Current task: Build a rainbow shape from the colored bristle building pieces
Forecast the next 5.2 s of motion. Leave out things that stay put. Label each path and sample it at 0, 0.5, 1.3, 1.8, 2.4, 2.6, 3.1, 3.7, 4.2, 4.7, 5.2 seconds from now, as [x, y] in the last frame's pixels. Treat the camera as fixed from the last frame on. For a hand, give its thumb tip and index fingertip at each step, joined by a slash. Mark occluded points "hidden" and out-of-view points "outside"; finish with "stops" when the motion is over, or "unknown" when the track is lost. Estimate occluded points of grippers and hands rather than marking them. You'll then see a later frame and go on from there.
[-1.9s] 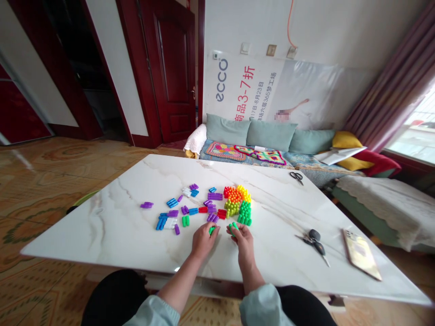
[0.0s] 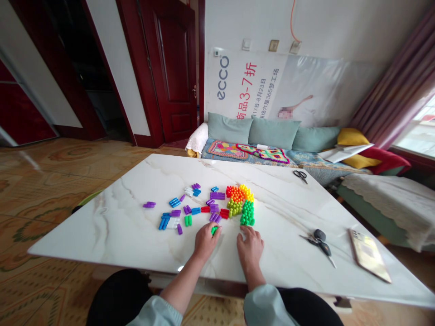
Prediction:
green bristle piece: [214, 231] [218, 233] [256, 231] [254, 226] [249, 219] [249, 219] [245, 225] [247, 228] [250, 217] hidden hidden
right hand: [243, 236]/[240, 228] [222, 238]/[215, 228] [258, 234]/[256, 228] [250, 230]/[261, 222] [245, 220]/[256, 214] [246, 220]/[258, 213] [230, 237]/[228, 231] [249, 230]/[245, 225] [254, 222]/[254, 216] [227, 233]/[223, 218] [234, 232]/[232, 225]

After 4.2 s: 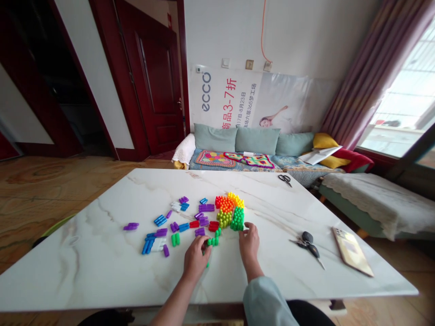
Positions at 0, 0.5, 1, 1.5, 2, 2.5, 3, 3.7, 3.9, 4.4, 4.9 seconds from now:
green bristle piece: [213, 242] [212, 241] [211, 241] [211, 240] [212, 241] [211, 241] [211, 241] [211, 241] [212, 241] [212, 244] [241, 231]
right hand: [245, 232]/[244, 225] [218, 248]/[213, 231] [225, 246]/[223, 238] [239, 235]/[240, 234] [241, 235]/[243, 232] [244, 242]/[244, 234] [241, 243]/[236, 237] [243, 242]/[238, 237] [242, 242]/[238, 235] [219, 249]/[212, 243] [240, 239]/[239, 234]

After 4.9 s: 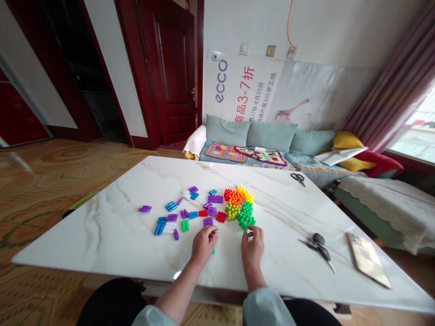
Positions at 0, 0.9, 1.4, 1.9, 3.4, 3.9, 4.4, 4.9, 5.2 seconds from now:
green bristle piece: [214, 251] [215, 244] [223, 240] [228, 231] [246, 230] [246, 230] hidden hidden hidden
green bristle piece: [185, 225] [185, 225] [185, 225] [185, 225] [185, 225] [200, 234] [217, 244] [217, 245] [227, 240]
left hand: [215, 233]/[218, 230] [212, 228]/[217, 230] [212, 227]/[217, 231] [213, 227]/[217, 230] [212, 227]/[217, 232] [189, 230]/[192, 219] [210, 247]/[220, 240] [214, 247]/[219, 242] [216, 247]/[220, 239]
right hand: [248, 232]/[246, 227] [216, 245]/[212, 239] [221, 243]/[221, 231] [229, 234]/[228, 228] [228, 240]/[226, 239] [216, 250]/[212, 240] [220, 250]/[216, 233] [222, 247]/[216, 243] [228, 246]/[225, 241]

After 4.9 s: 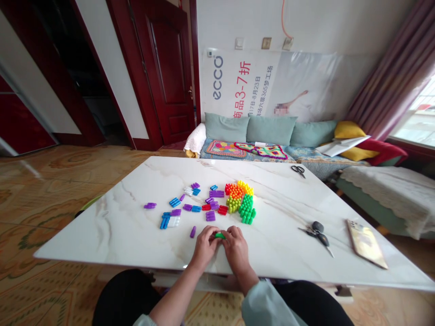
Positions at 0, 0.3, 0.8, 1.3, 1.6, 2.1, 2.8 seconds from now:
green bristle piece: [220, 235] [229, 231] [226, 235] [245, 227] [258, 221] [252, 219] [252, 219]
right hand: [225, 238]/[219, 234] [231, 236]/[227, 232] [230, 238]/[227, 235] [247, 230]/[246, 226] [261, 224]/[260, 219] [247, 243]/[243, 240] [247, 245]/[241, 243]

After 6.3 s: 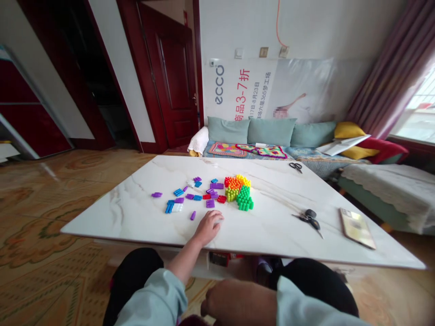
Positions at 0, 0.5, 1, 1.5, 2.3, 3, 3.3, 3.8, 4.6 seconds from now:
blue bristle piece: [198, 197] [198, 197] [198, 197] [200, 201] [219, 209] [221, 219] [224, 208] [227, 206] [227, 200]
red bristle piece: [222, 199] [222, 199] [222, 199] [222, 199] [222, 199] [218, 190] stops
red bristle piece: [207, 197] [207, 197] [207, 197] [207, 197] [207, 197] [202, 188] stops
purple bristle piece: [210, 204] [210, 204] [210, 204] [210, 204] [210, 204] [202, 194] [196, 192] stops
left hand: [218, 224]/[225, 220] [220, 226]/[226, 222] [198, 197]/[201, 192] [199, 202]/[205, 196] [220, 207]/[219, 205] [218, 206]/[218, 197] [215, 200]/[217, 197] [222, 211]/[225, 209] [221, 214]/[225, 205]

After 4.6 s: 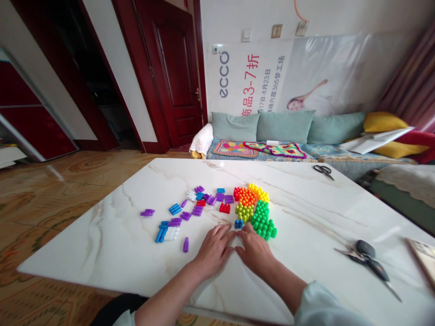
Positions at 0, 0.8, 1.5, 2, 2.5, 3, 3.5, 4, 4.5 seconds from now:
blue bristle piece: [220, 190] [227, 189] [228, 252] [234, 245] [246, 237] [240, 243] [246, 233] [244, 232] [236, 247]
left hand: [232, 248]/[237, 232] [222, 193]/[227, 189] [220, 255]/[228, 250] [226, 247]/[229, 233] [229, 254]/[236, 249] [230, 249]/[234, 241] [231, 257]/[238, 251] [231, 257]/[238, 254] [228, 254]/[237, 241]
right hand: [240, 248]/[237, 239] [234, 261]/[234, 255] [234, 253]/[230, 241] [241, 249]/[233, 242] [249, 241]/[245, 236] [244, 246]/[241, 242] [248, 241]/[248, 235] [249, 242]/[246, 232] [240, 254]/[237, 244]

